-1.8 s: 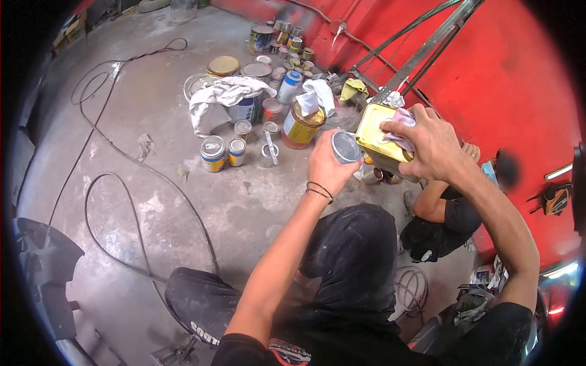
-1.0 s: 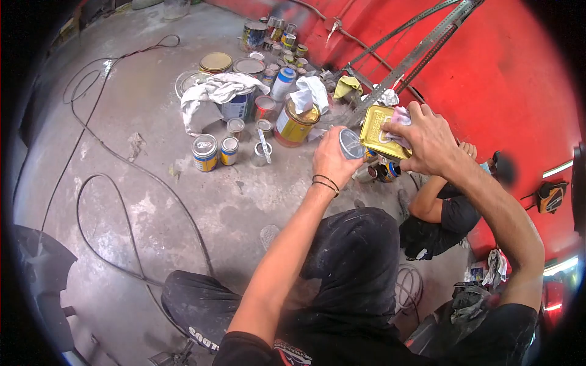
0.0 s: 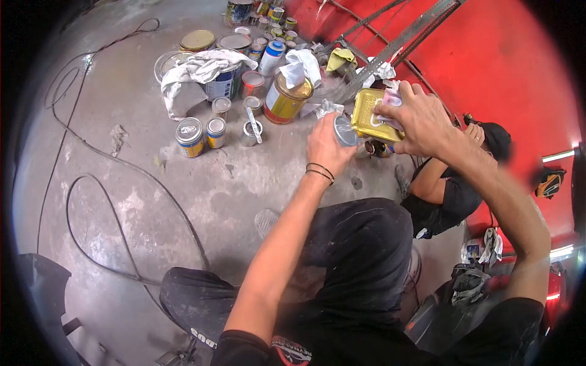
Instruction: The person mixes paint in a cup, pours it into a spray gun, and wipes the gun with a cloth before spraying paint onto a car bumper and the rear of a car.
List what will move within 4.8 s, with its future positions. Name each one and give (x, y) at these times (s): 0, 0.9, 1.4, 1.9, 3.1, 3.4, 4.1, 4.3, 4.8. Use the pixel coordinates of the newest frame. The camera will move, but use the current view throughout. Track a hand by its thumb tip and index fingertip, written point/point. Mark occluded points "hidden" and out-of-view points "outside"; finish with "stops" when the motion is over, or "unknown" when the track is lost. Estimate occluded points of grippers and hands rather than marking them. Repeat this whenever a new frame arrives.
clear plastic mixing cup: (345, 131) (242, 131) (178, 208) (163, 240) (184, 202) (209, 185) (185, 186) (182, 186) (178, 190)
yellow rectangular thinner can: (377, 116) (319, 129) stops
pinkish white cloth: (390, 105) (341, 117) (343, 123) (346, 129) stops
flat metal stirring stick: (254, 125) (254, 125) (254, 125) (250, 129) (245, 132) (237, 137) (125, 224) (118, 227) (124, 230)
left hand: (356, 144)/(339, 115) (268, 139)/(233, 114) (205, 207)/(165, 186) (189, 238)/(142, 221) (208, 198)/(173, 181) (234, 190)/(198, 166) (208, 186)/(171, 169) (205, 185)/(169, 170) (201, 190)/(164, 175)
right hand: (404, 143)/(382, 111) (335, 130)/(340, 107) (318, 130)/(329, 103) (260, 131)/(263, 138) (277, 77)/(276, 63) (246, 98)/(256, 83) (186, 185)/(181, 173) (179, 183)/(173, 171) (174, 184)/(171, 174)

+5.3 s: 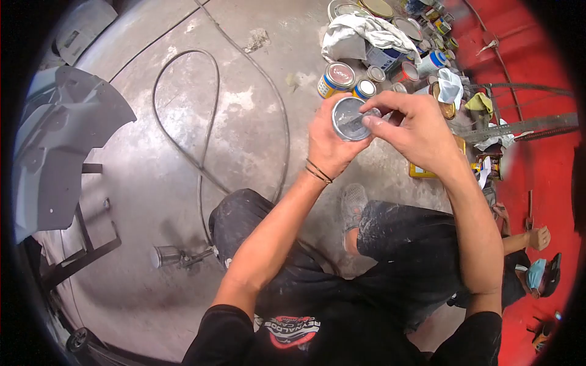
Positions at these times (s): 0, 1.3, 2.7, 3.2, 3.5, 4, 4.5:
clear plastic mixing cup: (352, 119) (357, 128) (353, 125) (320, 117) (305, 117) (317, 130) (372, 130)
flat metal stirring stick: (359, 117) hidden (357, 117) (330, 122) (337, 116) (347, 107) (417, 123)
left hand: (372, 135)/(348, 96) (379, 144)/(359, 103) (372, 142)/(346, 99) (347, 132)/(312, 92) (328, 130)/(284, 92) (346, 143)/(310, 100) (395, 151)/(373, 106)
right hand: (373, 121)/(369, 110) (400, 125)/(396, 113) (377, 120)/(371, 104) (357, 112)/(349, 94) (320, 103)/(310, 86) (349, 119)/(341, 101) (414, 138)/(412, 123)

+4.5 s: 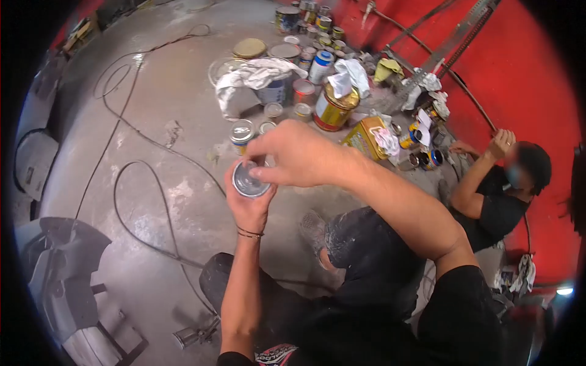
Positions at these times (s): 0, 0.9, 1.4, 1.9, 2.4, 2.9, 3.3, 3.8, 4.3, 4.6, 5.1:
clear plastic mixing cup: (251, 178) (279, 155) (287, 159) (285, 161) (283, 155) (263, 144) (220, 171) (192, 214) (166, 231) (168, 257) (168, 303)
flat metal stirring stick: (252, 165) (306, 155) (321, 155) (336, 141) (309, 146) (328, 127) (306, 125) (302, 128) stops
left hand: (277, 182)/(243, 159) (300, 161)/(272, 138) (308, 167)/(282, 143) (305, 169)/(279, 146) (304, 162)/(277, 138) (287, 149)/(256, 129) (245, 168)/(210, 153) (217, 212)/(176, 197) (187, 236)/(151, 219) (186, 257)/(152, 248) (179, 301)/(147, 300)
right hand: (259, 175)/(258, 162) (336, 148)/(335, 147) (350, 154)/(347, 157) (362, 145)/(359, 150) (333, 161)/(327, 147) (352, 144)/(345, 131) (316, 138)/(316, 130) (306, 149)/(309, 136) (244, 186)/(230, 172) (200, 256)/(184, 239) (183, 312)/(164, 296)

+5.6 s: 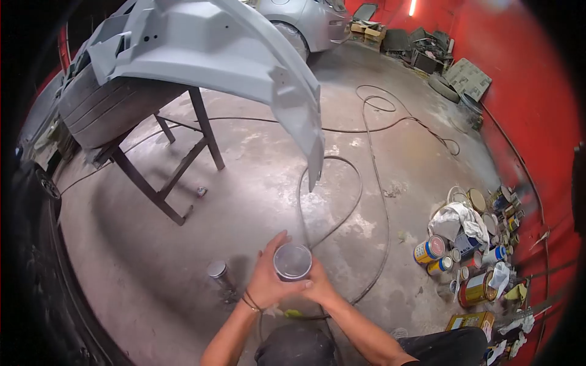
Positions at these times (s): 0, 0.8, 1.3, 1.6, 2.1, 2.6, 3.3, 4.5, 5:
clear plastic mixing cup: (292, 262) (302, 275) (310, 276) (311, 276) (306, 278) (299, 279) (304, 278) (356, 217) (359, 230)
metal spray gun with hose: (228, 289) (228, 289) (228, 289) (228, 289) (228, 289) (228, 289) (241, 295) (308, 258) (321, 258)
round metal spray gun lid: (217, 269) (218, 263) (217, 262) (218, 264) (203, 269) (270, 340) (280, 343) stops
left hand: (311, 286)/(282, 235) (225, 278)/(222, 257) (224, 277)/(221, 259) (227, 274)/(222, 256) (203, 260)/(202, 253) (256, 330)/(266, 336) (235, 285)/(242, 290) (315, 261)/(309, 261) (329, 266)/(323, 265)
right hand: (282, 280)/(286, 256) (286, 292)/(295, 269) (292, 290)/(301, 277) (295, 291)/(301, 273) (289, 292)/(297, 282) (283, 294)/(290, 283) (289, 292)/(295, 281) (346, 237)/(348, 221) (365, 243)/(369, 224)

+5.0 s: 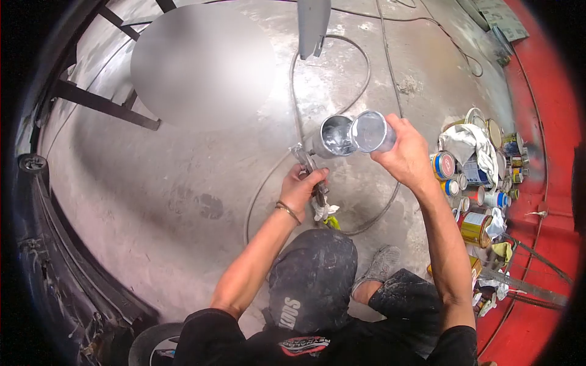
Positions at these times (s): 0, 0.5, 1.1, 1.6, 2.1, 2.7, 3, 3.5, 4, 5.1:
clear plastic mixing cup: (372, 132) (405, 148) (444, 217) (442, 207) stops
metal spray gun with hose: (315, 160) (347, 165) (391, 169) (361, 180) (354, 172) (339, 181) (334, 176) (364, 178) (392, 215) (396, 187)
round metal spray gun lid: (268, 252) (268, 252) (268, 252) (268, 252) (268, 252) (270, 254) (270, 252) (401, 244) (399, 159) (411, 154)
left hand: (325, 171)/(317, 168) (350, 174)/(342, 169) (369, 166)/(368, 165) (346, 173)/(342, 168) (336, 168)/(337, 165) (325, 175)/(324, 175) (321, 177)/(320, 172) (353, 183)/(346, 181) (380, 201)/(371, 192) (401, 193)/(394, 187)
right hand: (377, 151)/(384, 125) (390, 168)/(402, 141) (428, 208)/(435, 209) (432, 198)/(440, 206) (428, 221)/(432, 226) (263, 265)/(256, 254) (271, 264)/(263, 254) (430, 264)/(430, 231) (420, 202)/(444, 190) (440, 258)/(441, 248)

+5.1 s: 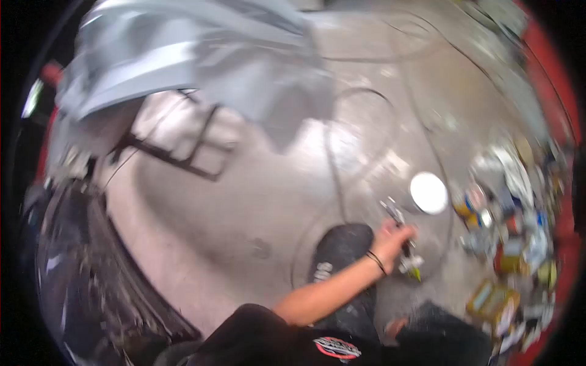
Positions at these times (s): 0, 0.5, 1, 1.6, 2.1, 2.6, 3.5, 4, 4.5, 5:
pinkish white cloth: (508, 314) (508, 314) (508, 314) (508, 314) (508, 314) (508, 314) (508, 314) (511, 317) (542, 254) (488, 216)
metal spray gun with hose: (403, 224) (398, 221) (395, 226) (388, 232) (394, 230) (396, 230) (391, 196) (399, 194) (406, 202) (406, 202)
round metal spray gun lid: (428, 193) (421, 190) (418, 195) (414, 213) (426, 214) (425, 213) (407, 170) (419, 174) (428, 179) (428, 179)
left hand: (413, 229)/(410, 226) (408, 224)/(403, 221) (405, 229)/(400, 227) (403, 239)/(394, 236) (410, 241)/(400, 234) (411, 239)/(402, 235) (396, 193)/(391, 199) (404, 193)/(391, 198) (508, 234)/(521, 239) (481, 217)/(497, 224)
right hand: (470, 291)/(473, 281) (471, 277)/(475, 273) (494, 242)/(499, 227) (414, 232)/(411, 195) (421, 235)/(427, 196) (412, 233)/(431, 191) (510, 324)/(516, 322) (512, 323)/(515, 322) (545, 261)/(552, 247) (489, 224)/(493, 210)

